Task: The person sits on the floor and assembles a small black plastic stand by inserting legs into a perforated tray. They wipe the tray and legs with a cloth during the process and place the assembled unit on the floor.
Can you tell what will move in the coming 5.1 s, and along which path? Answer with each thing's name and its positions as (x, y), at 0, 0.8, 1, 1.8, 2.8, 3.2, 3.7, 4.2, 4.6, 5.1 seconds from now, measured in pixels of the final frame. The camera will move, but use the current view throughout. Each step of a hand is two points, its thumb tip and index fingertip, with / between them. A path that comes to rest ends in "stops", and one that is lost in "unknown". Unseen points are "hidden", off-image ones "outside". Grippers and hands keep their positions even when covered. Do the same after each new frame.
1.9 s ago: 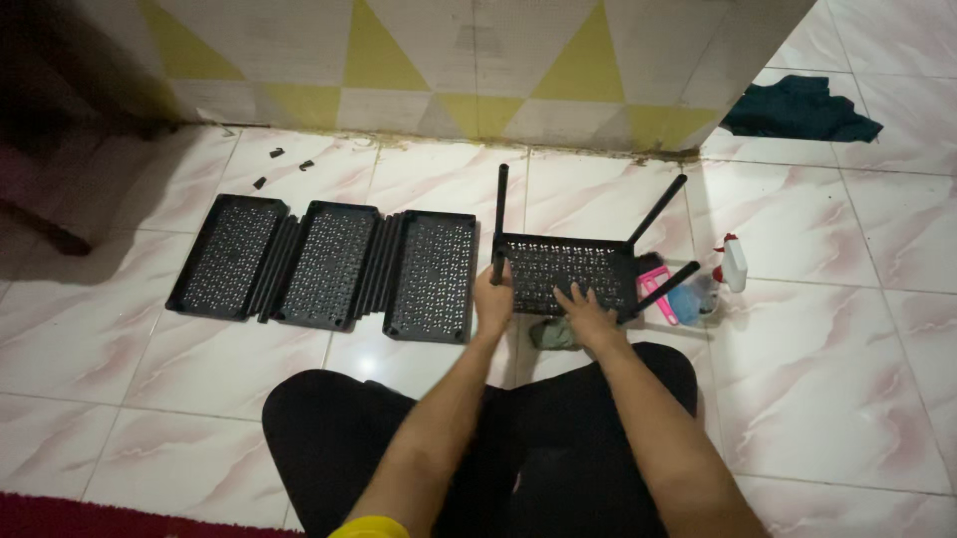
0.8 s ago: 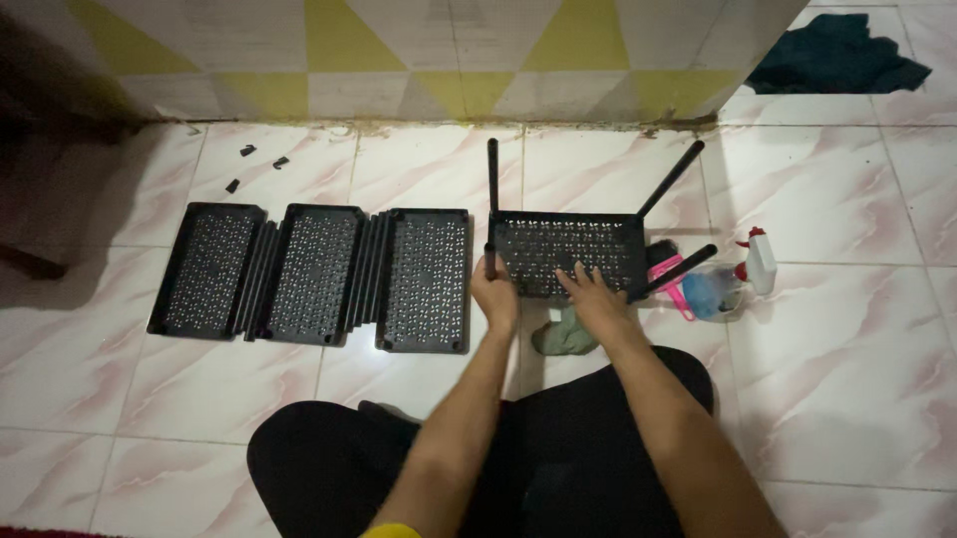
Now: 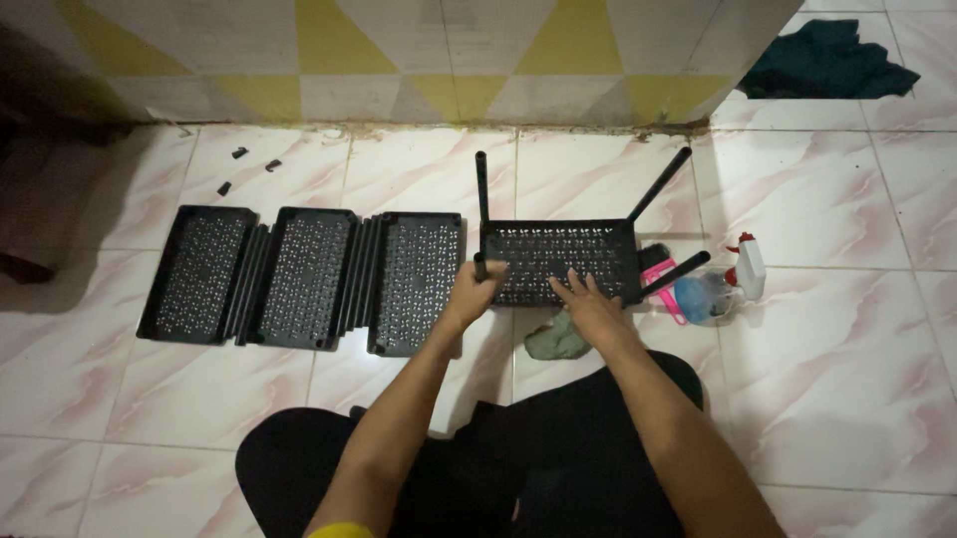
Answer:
black plastic leg rod: (480, 269) (481, 253) (483, 266) (479, 272) (476, 264) (473, 260) (475, 270) (447, 322) (416, 338) (381, 314)
black perforated tray with legs: (561, 263) (561, 258) (563, 262) (556, 264) (560, 260) (557, 261) (559, 232) (559, 209) (557, 196) (557, 196)
green cloth: (555, 339) (555, 339) (555, 339) (555, 339) (555, 339) (555, 339) (555, 339) (555, 339) (555, 339) (479, 319)
left hand: (503, 268)/(500, 283) (500, 248)/(494, 268) (504, 261)/(499, 279) (504, 284)/(503, 289) (488, 245)/(493, 270) (499, 268)/(495, 282) (470, 239)/(481, 260) (395, 289)/(396, 273) (352, 319)/(353, 310) (348, 370)/(364, 371)
right hand: (572, 310)/(553, 280) (575, 308)/(553, 277) (576, 309)/(553, 277) (566, 308)/(550, 280) (569, 310)/(549, 278) (566, 310)/(548, 281) (567, 275)/(551, 246) (563, 245)/(551, 220) (541, 323)/(525, 304) (484, 299)/(493, 289)

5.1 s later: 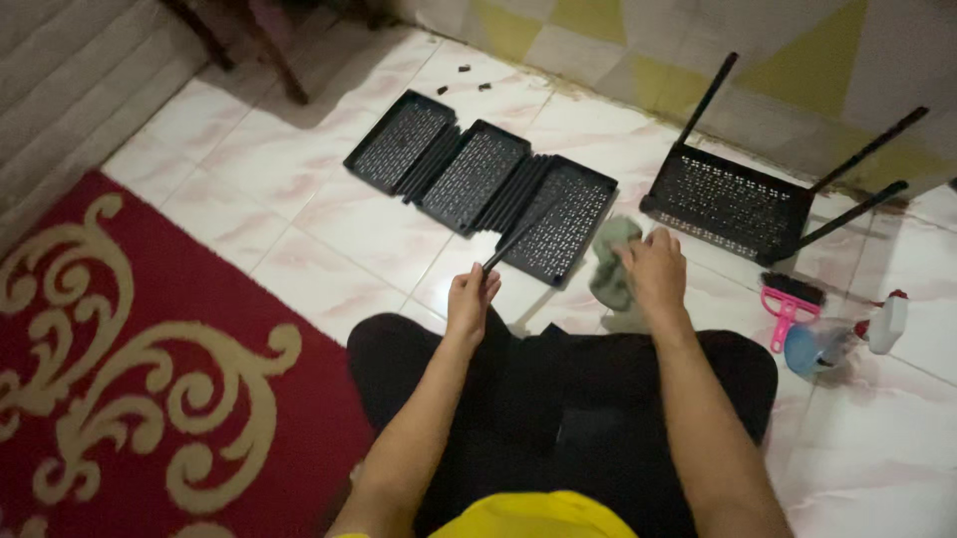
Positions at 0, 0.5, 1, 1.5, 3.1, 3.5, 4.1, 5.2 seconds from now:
black plastic leg rod: (519, 235) (540, 246) (589, 283) (677, 277) (634, 313) (635, 307) (626, 301) (607, 318)
green cloth: (613, 262) (481, 318) (609, 258) (682, 245) (671, 255) (671, 261) (611, 308) (756, 253)
left hand: (474, 266)/(483, 275) (505, 319)/(503, 303) (547, 311)/(560, 336) (625, 335)/(616, 319) (590, 352)/(590, 362) (589, 340)/(584, 341) (583, 311)/(573, 307) (573, 343)/(567, 342)
right hand: (618, 253)/(629, 250) (514, 306)/(504, 304) (637, 237)/(613, 221) (707, 232)/(704, 221) (661, 270)/(657, 260) (681, 265)/(675, 261) (629, 313)/(606, 298) (760, 241)/(750, 234)

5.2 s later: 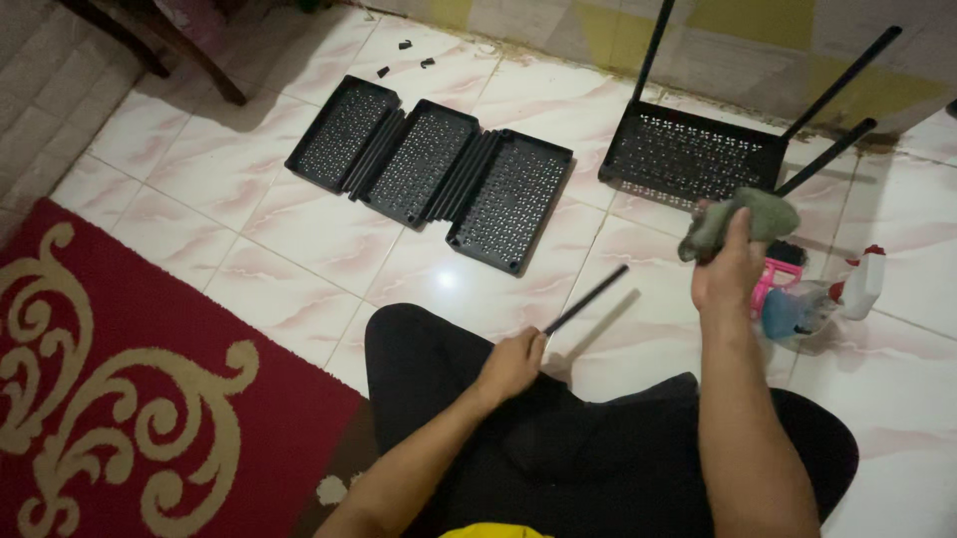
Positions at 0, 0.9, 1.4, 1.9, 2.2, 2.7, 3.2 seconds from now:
black plastic leg rod: (580, 305) (566, 231) (596, 261) (616, 281) (609, 282) (597, 252) (565, 283)
green cloth: (736, 223) (567, 278) (595, 264) (634, 251) (655, 227) (568, 286) (573, 297)
left hand: (545, 336)/(540, 334) (546, 294)/(546, 290) (560, 322)/(567, 336) (574, 325)/(577, 337) (570, 324)/(571, 334) (568, 319)/(567, 327) (530, 317)/(526, 314)
right hand: (741, 209)/(729, 201) (576, 288)/(571, 264) (593, 271)/(583, 263) (612, 267)/(601, 260) (607, 267)/(599, 253) (585, 280)/(585, 274) (600, 284)/(614, 244)

